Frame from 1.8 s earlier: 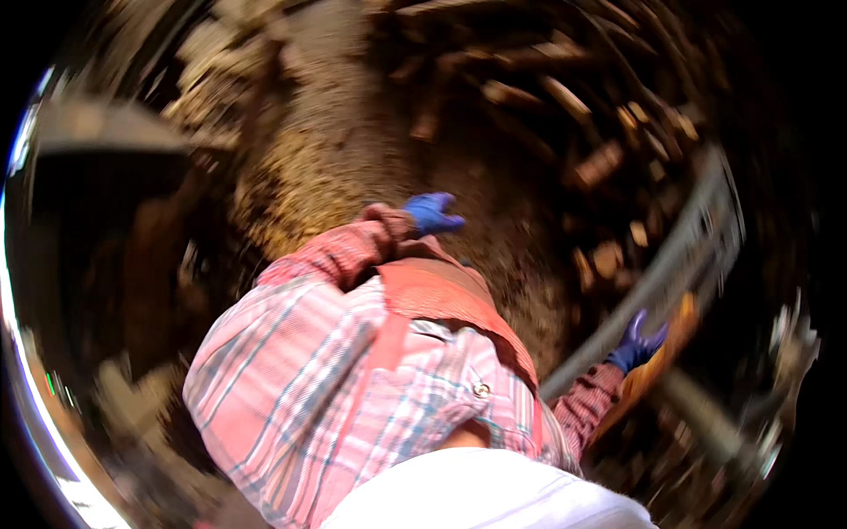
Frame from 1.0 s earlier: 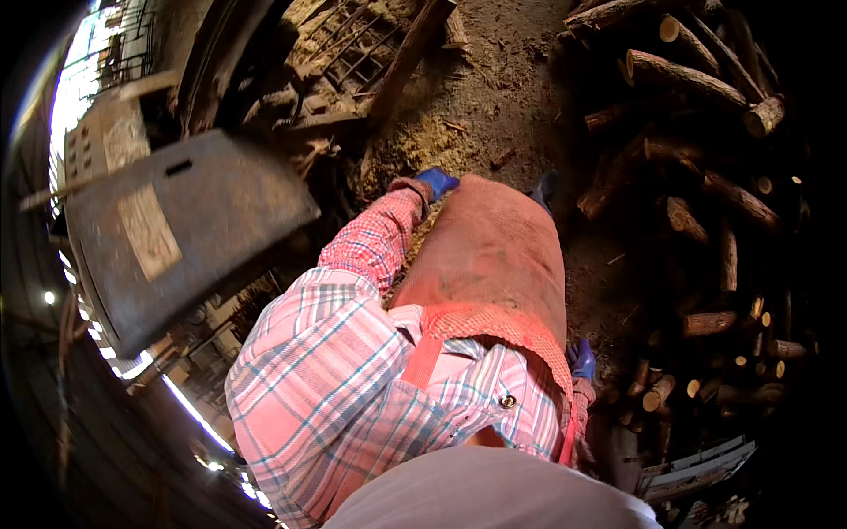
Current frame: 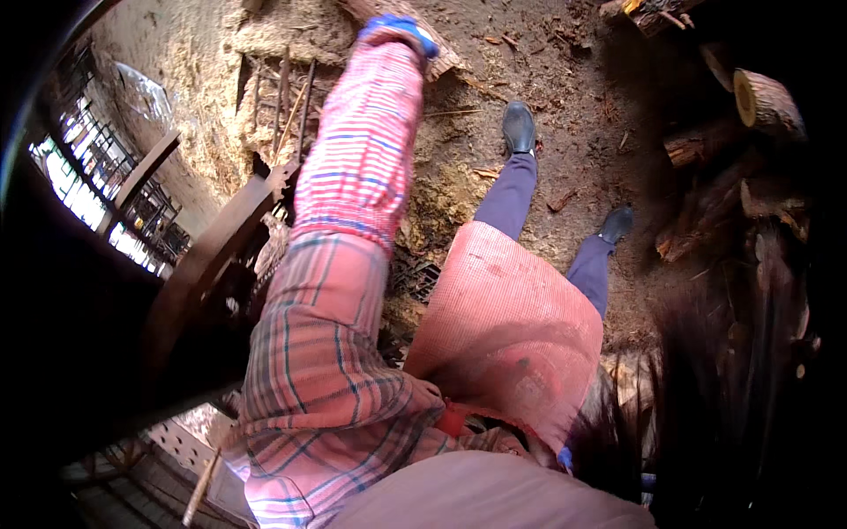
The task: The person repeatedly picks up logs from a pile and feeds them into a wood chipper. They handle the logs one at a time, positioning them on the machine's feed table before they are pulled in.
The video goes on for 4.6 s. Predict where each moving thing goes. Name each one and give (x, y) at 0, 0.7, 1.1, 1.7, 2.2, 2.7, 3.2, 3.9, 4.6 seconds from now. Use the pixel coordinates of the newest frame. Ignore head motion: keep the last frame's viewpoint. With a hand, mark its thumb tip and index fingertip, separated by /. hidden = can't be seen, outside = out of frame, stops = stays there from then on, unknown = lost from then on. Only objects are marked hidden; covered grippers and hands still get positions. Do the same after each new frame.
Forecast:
slender reddish log: (411, 129) (444, 301) (568, 504) outside (651, 509) outside hidden hidden hidden
thick brown log with a chipped end: (768, 103) (768, 103) (768, 103) (768, 103) (768, 103) (768, 103) (768, 103) hidden (727, 354)
left hand: (439, 43)/(417, 26) (435, 313)/(391, 288) (536, 503)/outside (615, 515)/(622, 521) (637, 498)/(656, 491) (654, 478)/(671, 458) (667, 403)/(660, 396) (665, 375)/(653, 362) (755, 385)/(750, 373)
right hand: (606, 400)/(598, 406) (667, 395)/(673, 383) (639, 439)/(625, 409) (647, 526)/(668, 516) (632, 494)/(639, 504) (678, 487)/(689, 490) (769, 378)/(768, 363) (808, 238)/(807, 225) (727, 430)/(725, 408)

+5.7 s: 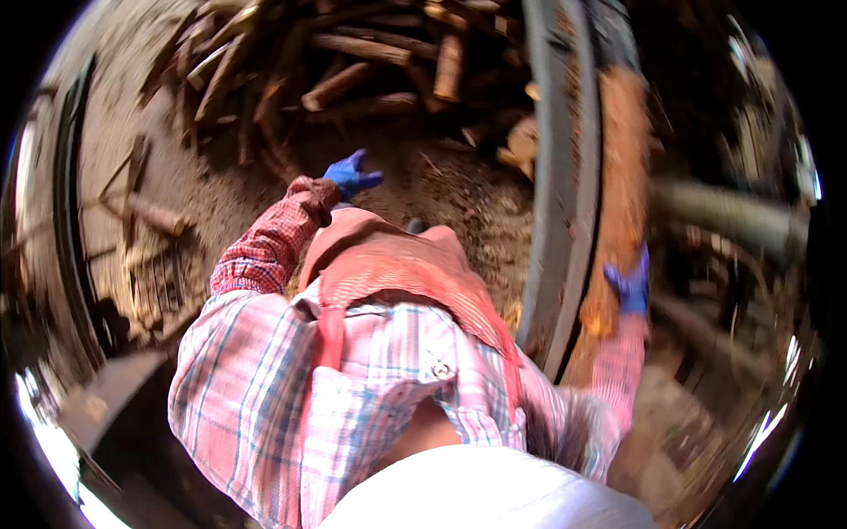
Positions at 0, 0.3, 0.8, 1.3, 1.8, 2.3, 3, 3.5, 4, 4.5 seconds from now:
thick brown log with a chipped end: (619, 198) (621, 178) hidden hidden hidden hidden hidden hidden hidden hidden
long rough-barked log: (222, 77) (222, 77) (222, 77) (222, 77) (231, 75) (231, 125) (572, 161) (627, 157) (616, 199) (637, 255)
left hand: (381, 180)/(363, 153) (301, 201)/(287, 205) (268, 180)/(267, 196) (201, 123)/(214, 138) (222, 114)/(227, 116) (258, 195)/(260, 206) (359, 166)/(352, 152) (462, 219)/(458, 192) (362, 189)/(353, 188) (428, 192)/(420, 195)
right hand: (605, 267)/(636, 242) (568, 177)/(592, 162) (388, 141)/(396, 143) (332, 81)/(341, 86) (260, 61)/(258, 71) (268, 120)/(263, 131) (601, 147)/(586, 123) (610, 171)/(635, 159) (617, 222)/(648, 215) (654, 250)/(663, 243)

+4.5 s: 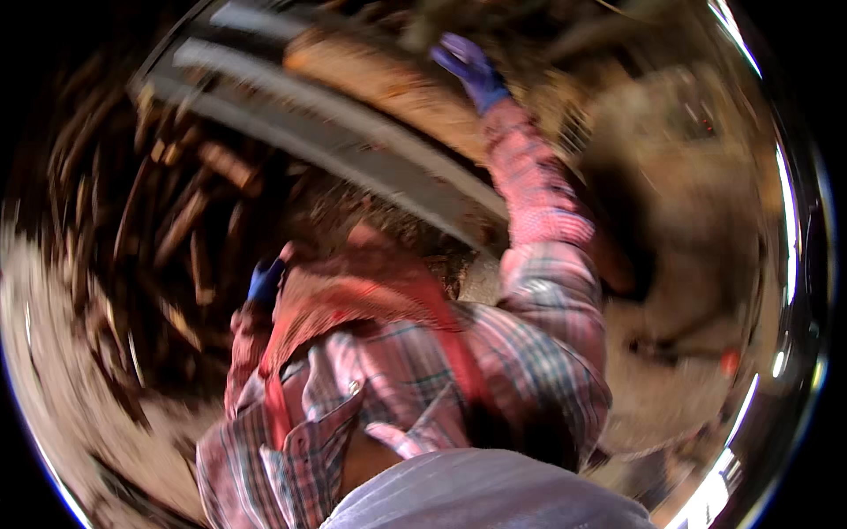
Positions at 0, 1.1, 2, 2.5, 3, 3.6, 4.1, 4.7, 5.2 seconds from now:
orange-barked log: (228, 165) (228, 165) (228, 165) (236, 152) (245, 179) (212, 207) (460, 106) (458, 146) (458, 146)
left hand: (288, 256)/(291, 261) (272, 270)/(272, 279) (213, 295)/(222, 296) (240, 167)/(241, 181) (244, 187)/(247, 192) (241, 240)/(248, 230) (450, 212)/(443, 174) (286, 333)/(285, 336) (224, 342)/(226, 348)
right hand: (465, 56)/(469, 39) (640, 59)/(642, 63) (217, 145)/(226, 139) (222, 143)/(228, 140) (241, 168)/(247, 178) (214, 214)/(218, 193) (483, 129)/(484, 75) (331, 200)/(329, 177) (275, 250)/(283, 233)

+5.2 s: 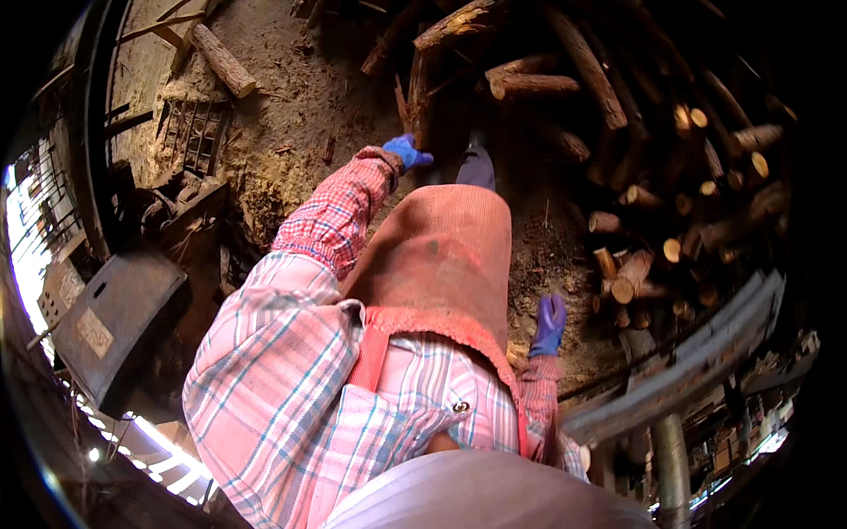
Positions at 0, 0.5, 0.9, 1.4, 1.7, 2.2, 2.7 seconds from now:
log with torn bark: (461, 22) (470, 35) (516, 27) (450, 273) (537, 423) (570, 467) (555, 472)
left hand: (429, 159)/(415, 141) (452, 48)/(442, 21) (512, 87)/(520, 65) (444, 307)/(453, 308) (487, 444)/(498, 434) (482, 434)/(502, 404) (446, 293)/(433, 255)
right hand: (545, 300)/(554, 293) (574, 237)/(579, 243) (557, 130)/(538, 128) (494, 253)/(462, 230) (565, 406)/(568, 376) (551, 453)/(575, 466) (530, 361)/(555, 353)

